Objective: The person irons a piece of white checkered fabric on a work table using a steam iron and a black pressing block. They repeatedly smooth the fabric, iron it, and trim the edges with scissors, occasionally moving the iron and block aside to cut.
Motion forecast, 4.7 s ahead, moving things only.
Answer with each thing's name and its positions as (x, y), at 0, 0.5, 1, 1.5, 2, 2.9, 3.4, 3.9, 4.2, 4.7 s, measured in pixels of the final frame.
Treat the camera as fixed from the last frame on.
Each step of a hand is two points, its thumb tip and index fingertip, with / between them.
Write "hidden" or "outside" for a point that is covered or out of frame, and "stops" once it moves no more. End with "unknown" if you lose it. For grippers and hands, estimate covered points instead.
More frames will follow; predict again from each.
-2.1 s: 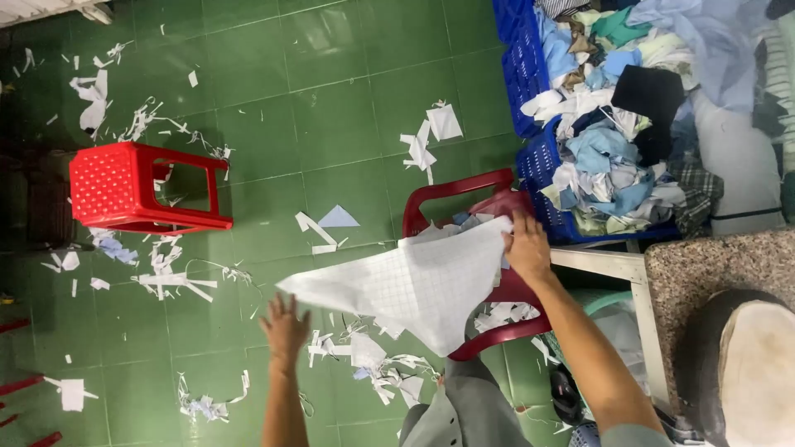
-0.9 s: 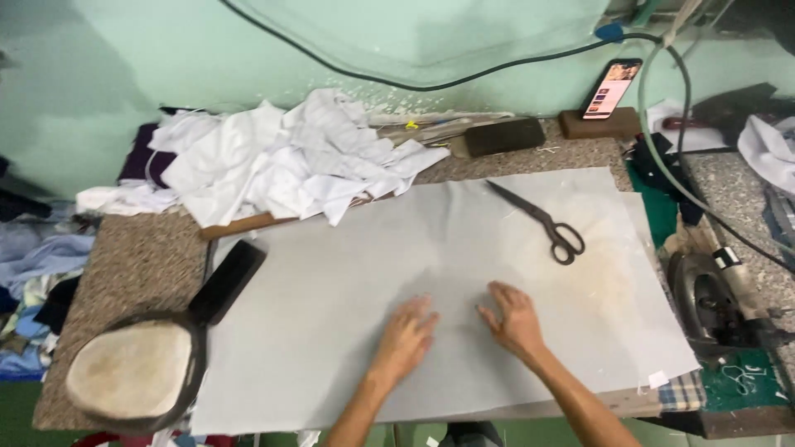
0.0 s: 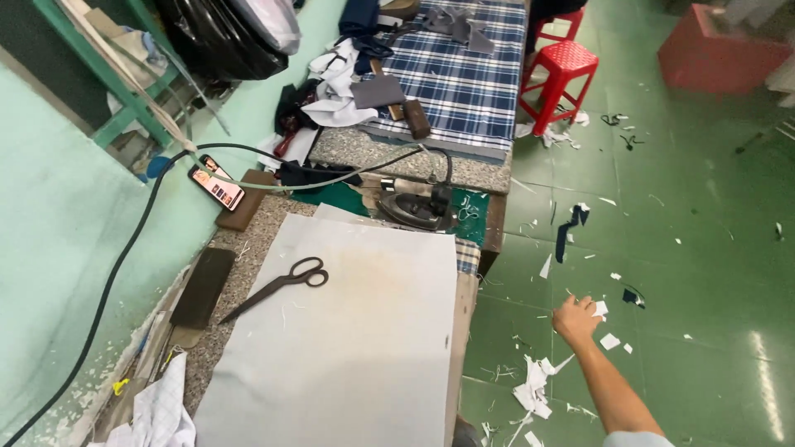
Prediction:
white checkered fabric panel with blue writing: hidden hidden hidden outside (279, 391) (295, 353) (582, 236) (578, 250) (321, 378) (398, 439)
crumpled white checkered fabric: hidden hidden hidden hidden (397, 323) (414, 258) (355, 305) outside outside outside
right hand: (546, 306)/(571, 296) (382, 382)/(381, 358) (336, 417)/(330, 392) (338, 410)/(330, 386) (396, 375)/(395, 375) (346, 323)/(354, 340) (738, 216)/(715, 229) (488, 233)/(490, 252) outside (376, 375)/(355, 374)

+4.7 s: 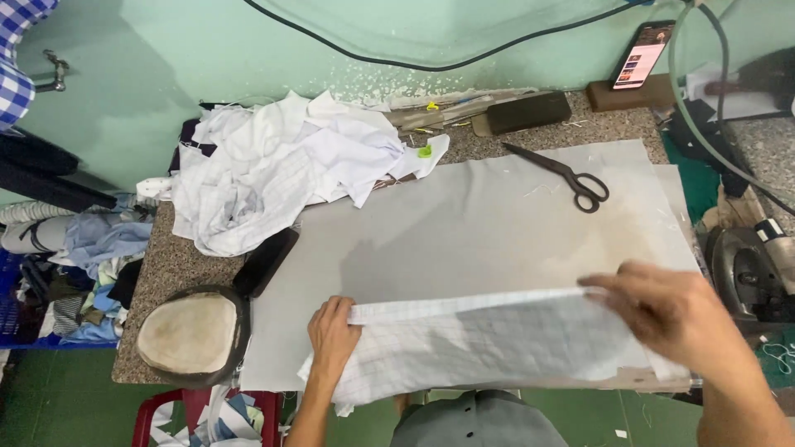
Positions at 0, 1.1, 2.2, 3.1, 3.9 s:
white checkered fabric panel with blue writing: (478, 341) (465, 335) (450, 330) (457, 329) (457, 329)
steam iron: (752, 276) (752, 276) (752, 276) hidden (303, 325)
left hand: (345, 325)/(351, 307) (297, 404)/(309, 377) (652, 343)/(619, 310) (478, 340)/(452, 316) (302, 360)/(270, 362)
right hand: (595, 306)/(583, 285) (625, 404)/(595, 379) (783, 308)/outside unknown

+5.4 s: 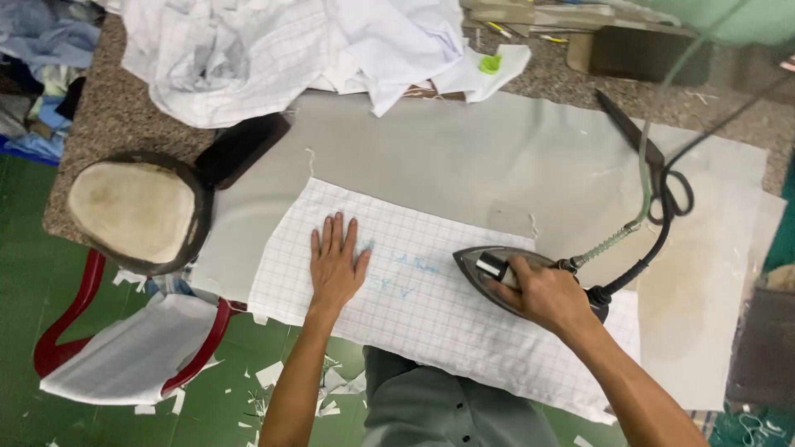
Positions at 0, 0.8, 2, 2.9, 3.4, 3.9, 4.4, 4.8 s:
steam iron: (519, 281) (321, 225) (301, 183) (412, 224) (471, 239) (380, 247) (267, 237) (259, 218)
black pressing block: (242, 149) (262, 144) (308, 276) (307, 285) (307, 285) (296, 309) (274, 314) (289, 287)
left hand: (369, 250)/(353, 220) (272, 172)/(249, 138) (316, 292)/(307, 260) (319, 201)/(319, 169) (309, 201)/(304, 164) (317, 320)/(307, 287) (289, 320)/(274, 292) (301, 298)/(290, 268)
right hand: (496, 287)/(514, 267) (294, 240)/(310, 215) (270, 202)/(295, 175) (392, 201)/(419, 213) (463, 213)/(493, 226) (356, 253)/(377, 233) (242, 259)/(256, 235) (231, 238)/(246, 215)

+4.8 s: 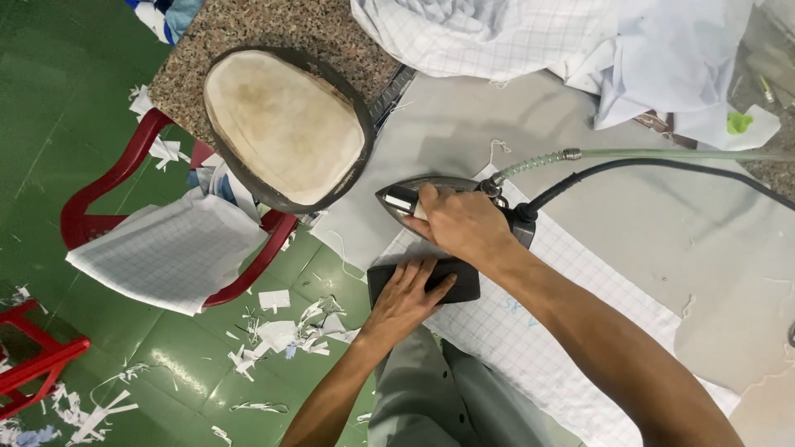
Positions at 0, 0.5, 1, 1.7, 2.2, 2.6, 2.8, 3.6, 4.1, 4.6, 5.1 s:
steam iron: (447, 211) (450, 179) (473, 178) (656, 366) (620, 401) (625, 412) (588, 392) (652, 381) (715, 406) (763, 433) outside
black pressing block: (424, 282) (429, 274) (427, 270) (491, 189) stops
left hand: (436, 300)/(455, 275) (447, 299)/(451, 263) (438, 293)/(447, 264) (528, 342)/(539, 329) outside/(717, 432) outside/(711, 413) outside/(703, 409) outside/(730, 439) outside outside (610, 428)/(626, 419)
right hand: (410, 222)/(432, 200) (413, 193)/(436, 170) (438, 175)/(466, 165) (646, 350)/(667, 350) (586, 424)/(598, 396) (585, 422)/(607, 396) (553, 405)/(578, 382) (625, 366)/(651, 358) (695, 389)/(715, 379) (751, 414)/(771, 413) (761, 443)/(769, 421)

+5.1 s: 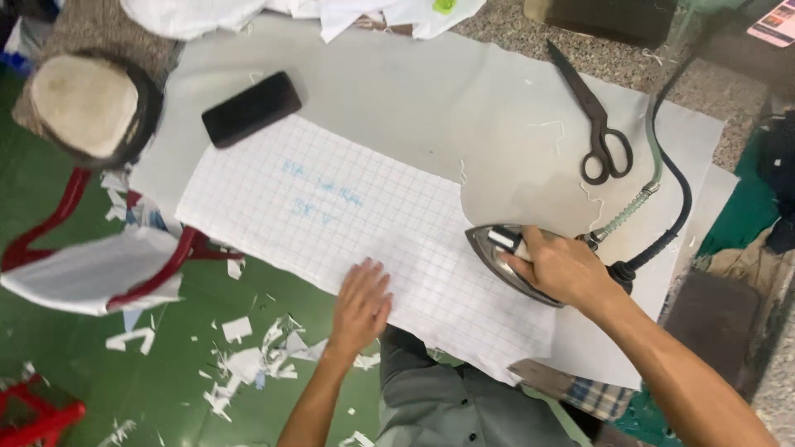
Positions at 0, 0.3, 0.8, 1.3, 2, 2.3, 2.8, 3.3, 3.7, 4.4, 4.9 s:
steam iron: (532, 263) (457, 241) (464, 186) (444, 179) (385, 175) (463, 251) (551, 303) (557, 277) (567, 258) (726, 355) (731, 331)
black pressing block: (251, 109) (251, 109) (262, 117) (304, 175) (263, 144) (351, 181) (419, 210) (419, 210) (419, 210) (550, 300) (524, 279)
left hand: (391, 293)/(392, 276) (282, 148)/(256, 109) (279, 140)/(265, 101) (319, 193)/(311, 159) (282, 159)/(270, 127) (353, 204)/(371, 181) (556, 225)/(571, 233) (592, 213)/(587, 218) (490, 204)/(504, 176) (561, 324)/(565, 291) (536, 305)/(541, 273)
right hand: (504, 258)/(527, 244) (424, 245)/(445, 230) (432, 173)/(458, 173) (411, 185)/(432, 169) (346, 148)/(372, 151) (426, 223)/(456, 232) (508, 296)/(541, 298) (517, 274)/(546, 267) (534, 256)/(562, 244) (750, 327)/(777, 353) (720, 363)/(771, 335)

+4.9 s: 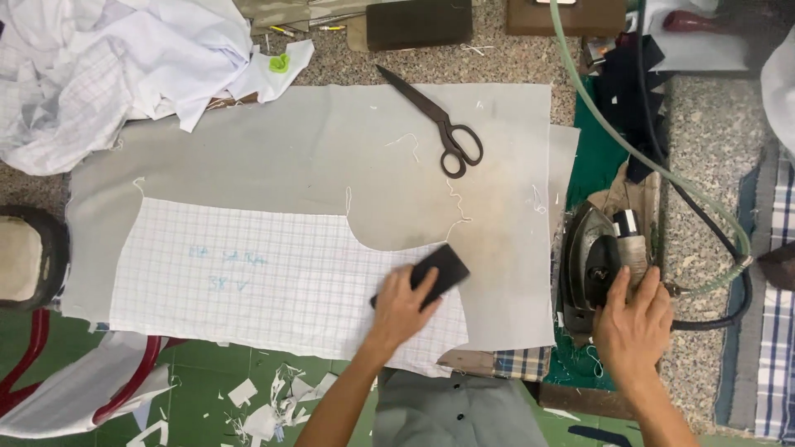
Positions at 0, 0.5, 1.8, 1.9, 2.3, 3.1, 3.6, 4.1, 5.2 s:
black pressing block: (421, 282) (393, 317) (299, 291) (298, 291) (294, 292) (175, 271) (113, 265) (157, 263) (370, 130)
large black tailor's scissors: (436, 117) (437, 113) (492, 296) (481, 284) (387, 271) (243, 211) (156, 188) (237, 195) (514, 417)
left hand: (441, 300)/(434, 271) (413, 325)/(406, 300) (324, 287)/(298, 272) (324, 287)/(297, 272) (323, 287)/(296, 273) (217, 270)/(187, 256) (157, 259)/(129, 253) (204, 268)/(181, 252) (488, 421)/(484, 398)
right hand: (602, 301)/(624, 266) (461, 174)/(454, 140) (502, 332)/(510, 334) (490, 328)/(496, 321) (404, 285)/(419, 304) (269, 235)/(299, 233) (183, 200)/(215, 198) (257, 238)/(286, 232) outside

